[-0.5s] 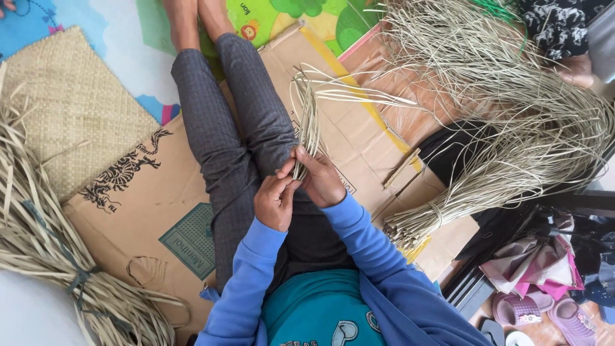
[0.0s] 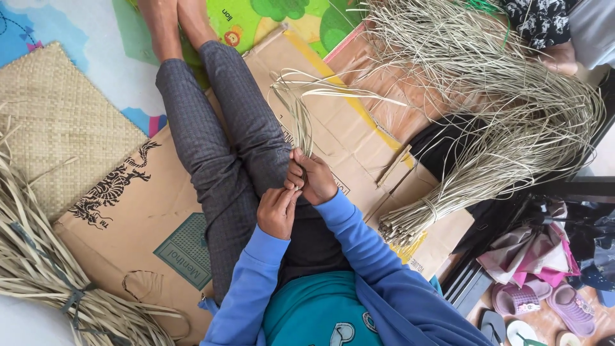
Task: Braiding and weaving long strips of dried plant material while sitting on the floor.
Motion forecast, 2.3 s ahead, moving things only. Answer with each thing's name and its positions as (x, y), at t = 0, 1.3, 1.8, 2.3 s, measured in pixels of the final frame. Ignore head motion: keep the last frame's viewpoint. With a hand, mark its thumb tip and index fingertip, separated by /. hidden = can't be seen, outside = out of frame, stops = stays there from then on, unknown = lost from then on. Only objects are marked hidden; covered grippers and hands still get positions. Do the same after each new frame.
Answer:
small bunch of dried plant strips: (302, 130) (294, 138) (276, 149) (259, 148)
left hand: (300, 190)/(298, 189) (280, 186)/(273, 173) (303, 161)/(297, 180) (277, 143)/(287, 173)
right hand: (298, 149)/(292, 155) (294, 173)/(294, 177) (291, 194)/(295, 197) (303, 184)/(299, 179)

